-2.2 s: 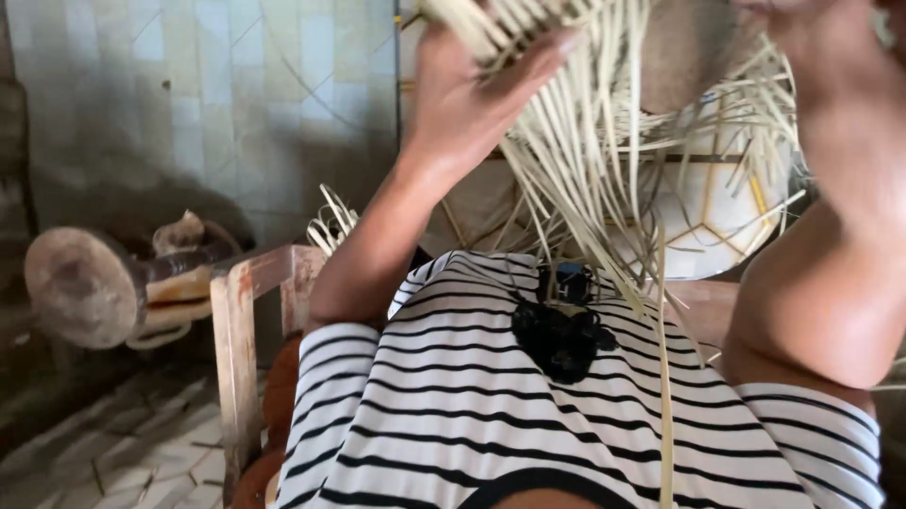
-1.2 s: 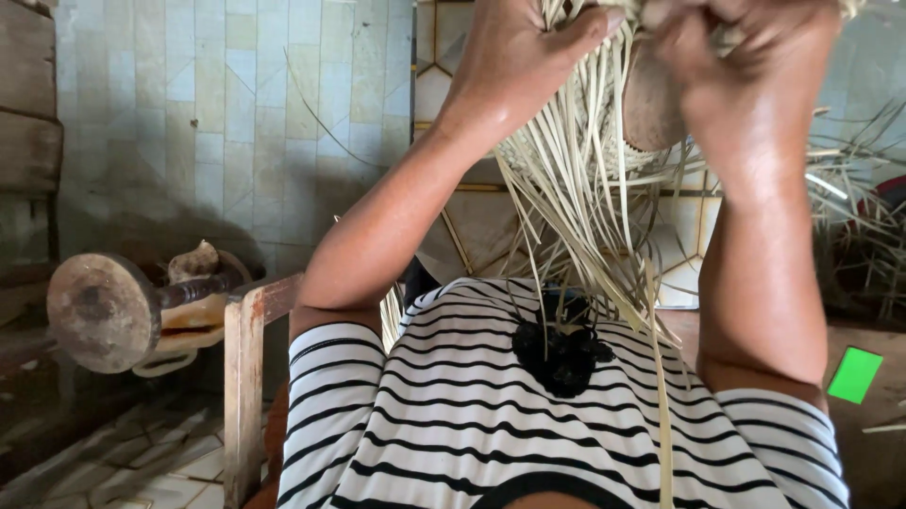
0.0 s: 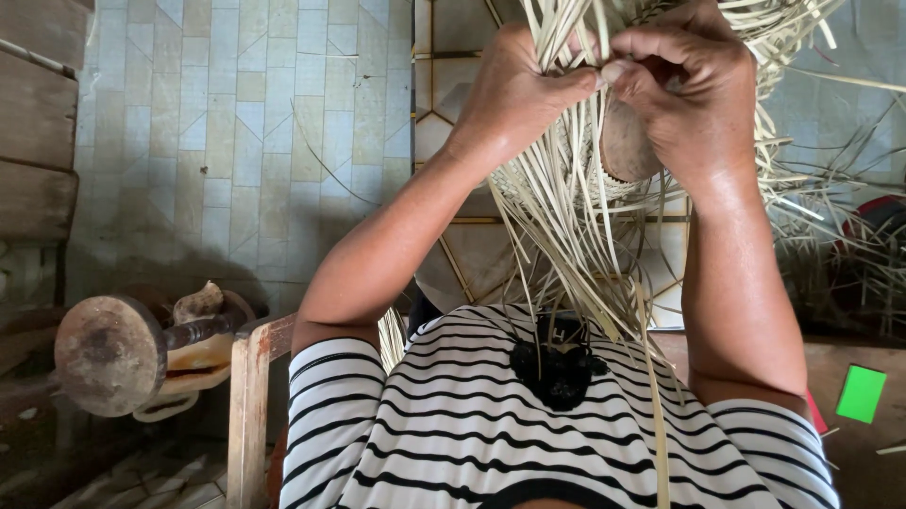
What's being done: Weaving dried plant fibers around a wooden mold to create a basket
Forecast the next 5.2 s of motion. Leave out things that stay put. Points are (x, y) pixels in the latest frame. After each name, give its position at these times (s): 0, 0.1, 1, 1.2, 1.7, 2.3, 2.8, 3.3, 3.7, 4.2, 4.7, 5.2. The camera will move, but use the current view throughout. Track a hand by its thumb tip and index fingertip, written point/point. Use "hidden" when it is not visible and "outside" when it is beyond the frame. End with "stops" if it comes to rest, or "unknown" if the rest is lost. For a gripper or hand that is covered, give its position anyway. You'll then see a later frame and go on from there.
partly woven fiber basket on wooden mold: (616, 113) (617, 116) (631, 96) (631, 102) (612, 118) (594, 129) (606, 128) (600, 130) (595, 129) (598, 117) (602, 115) (595, 109)
left hand: (605, 74)/(599, 71) (598, 68)/(594, 69) (601, 67)/(598, 55) (546, 113)/(533, 101) (527, 147)/(526, 144) (463, 182)/(478, 172) (467, 174)/(479, 176) (468, 173)/(478, 178) (466, 178)/(478, 170) (469, 186)/(471, 161) (485, 175)/(479, 159) (474, 151)/(486, 139)
right hand: (604, 62)/(614, 38) (608, 55)/(608, 29) (542, 183)/(509, 217) (505, 214)/(474, 220) (452, 262)/(448, 257) (434, 267)/(418, 271) (599, 183)/(641, 96) (491, 196)/(483, 172) (470, 172)/(465, 159) (466, 152)/(460, 150) (422, 128)/(440, 135) (518, 182)/(467, 169)

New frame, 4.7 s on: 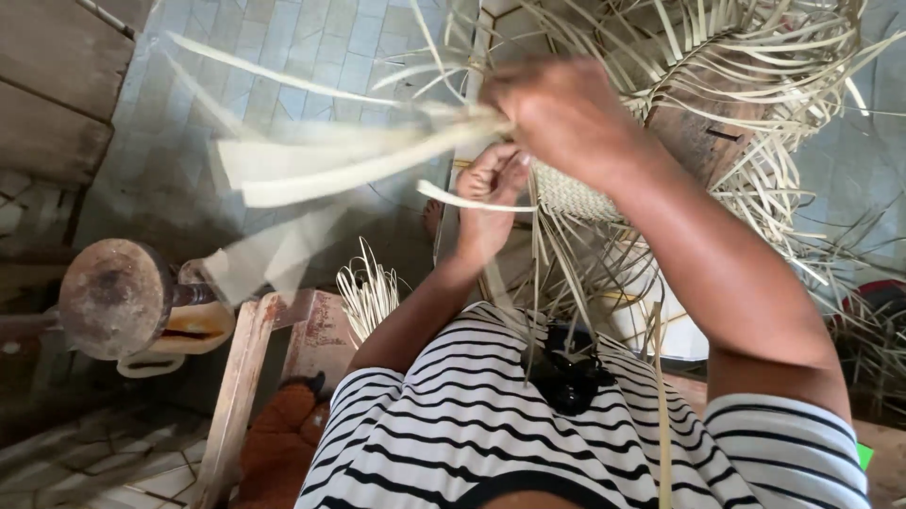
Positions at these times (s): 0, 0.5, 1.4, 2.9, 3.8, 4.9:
left hand: (530, 169)/(528, 154) (523, 147)/(536, 138) (506, 153)/(512, 142) (542, 141)/(550, 140) (549, 133)/(554, 121) (559, 126)/(557, 138)
right hand: (486, 112)/(501, 122) (562, 178)/(521, 156) (538, 136)/(542, 153) (561, 182)/(554, 169) (564, 160)/(565, 164) (560, 168)/(560, 164)

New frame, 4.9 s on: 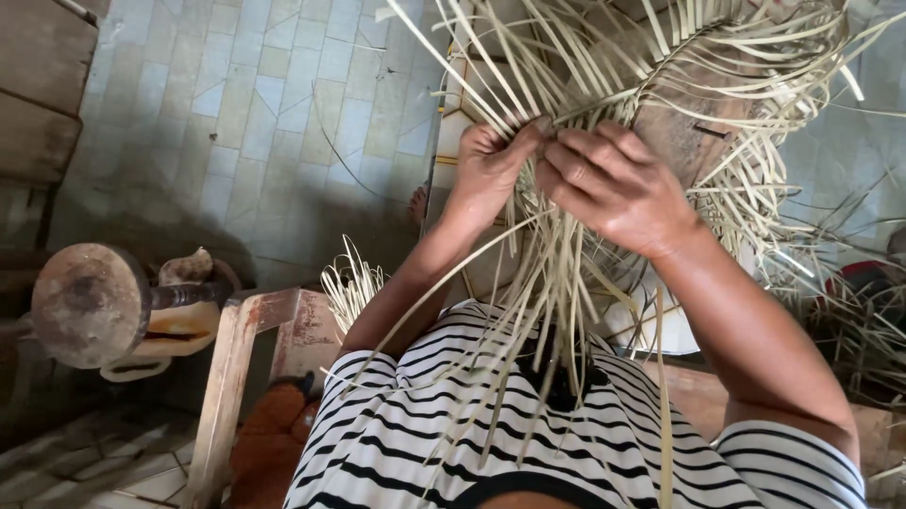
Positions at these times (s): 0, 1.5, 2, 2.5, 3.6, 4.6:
left hand: (545, 126)/(543, 139) (555, 138)/(561, 138) (561, 137)/(558, 106) (548, 148)/(540, 123) (519, 132)/(551, 100) (569, 121)/(568, 129)
right hand: (547, 169)/(547, 166) (597, 155)/(569, 146) (547, 93)/(544, 94) (602, 117)/(587, 101) (554, 93)/(546, 91) (595, 159)/(578, 153)

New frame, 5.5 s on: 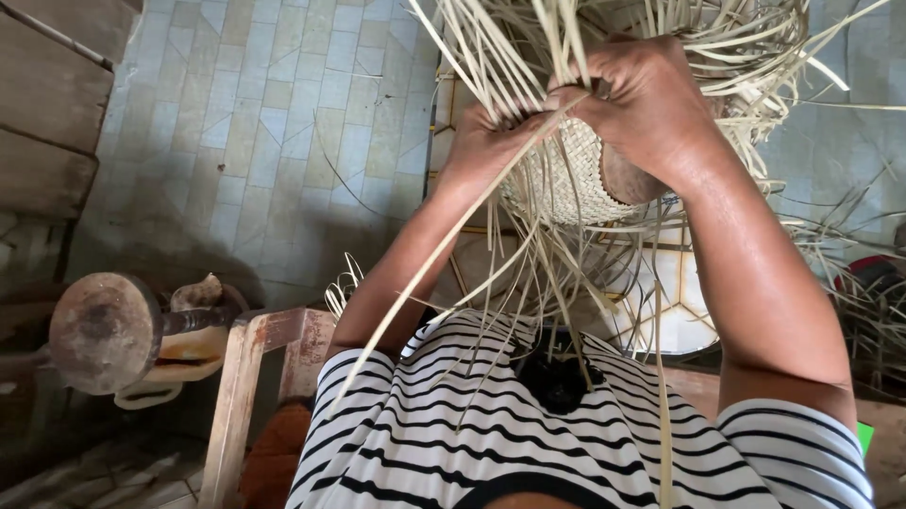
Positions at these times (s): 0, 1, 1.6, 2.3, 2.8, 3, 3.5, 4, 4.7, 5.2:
left hand: (545, 126)/(550, 122) (545, 124)/(534, 108) (575, 113)/(560, 104) (561, 101)/(571, 102) (585, 109)/(573, 114) (586, 101)/(572, 82) (588, 108)/(579, 110) (594, 110)/(571, 83) (592, 112)/(585, 79) (597, 101)/(599, 95)
right hand: (553, 96)/(547, 94) (582, 95)/(581, 97) (577, 50)/(571, 54) (620, 91)/(593, 87) (581, 38)/(574, 35) (601, 89)/(592, 76) (587, 30)/(572, 34) (608, 72)/(604, 75) (597, 64)/(588, 62) (637, 121)/(594, 120)

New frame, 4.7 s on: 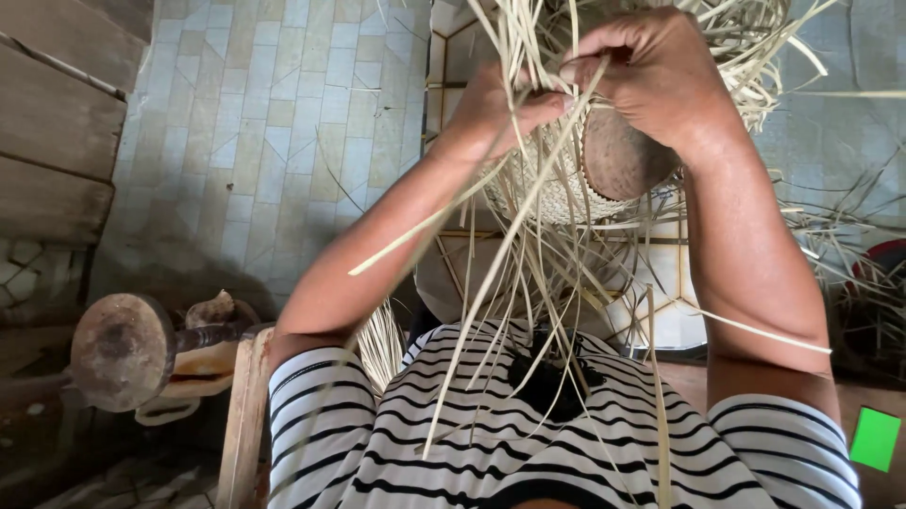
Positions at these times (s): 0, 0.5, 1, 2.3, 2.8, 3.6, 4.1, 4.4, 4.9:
left hand: (570, 106)/(562, 74) (575, 95)/(576, 89) (576, 94)/(560, 85) (576, 92)/(574, 94) (576, 95)/(578, 97) (541, 32)/(537, 28) (505, 98)/(513, 103) (510, 188)/(528, 177) (505, 201)/(545, 185)
right hand: (570, 59)/(559, 58) (610, 112)/(566, 114) unknown

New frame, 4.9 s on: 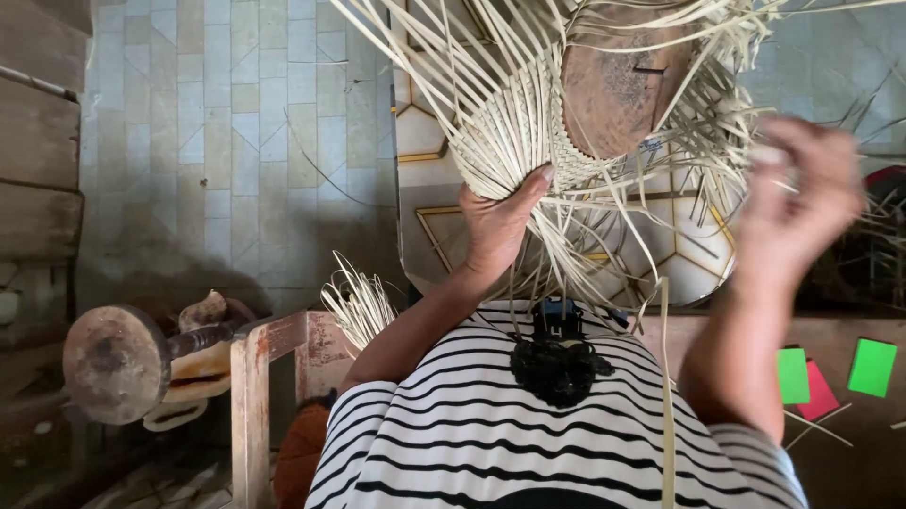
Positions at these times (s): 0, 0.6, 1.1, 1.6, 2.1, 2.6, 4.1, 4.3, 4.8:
partly woven fiber basket on wooden mold: (583, 85) (567, 105) (561, 96) (552, 103) (546, 110) (574, 94) (558, 80) stops
left hand: (482, 180)/(521, 159) (529, 207)/(515, 177) (477, 176)/(486, 169) (431, 145)/(440, 134) (472, 153)/(472, 152) (532, 188)/(513, 166) (534, 62)/(518, 67) (534, 64)/(528, 61) (542, 58)/(525, 50)
right hand: (773, 154)/(762, 130) (638, 97)/(630, 106) (643, 90)/(634, 92) (633, 93)/(632, 101) (627, 101)/(626, 107) (561, 215)/(576, 163) outside/(542, 22) (540, 46)/(534, 21) (544, 82)/(532, 84)

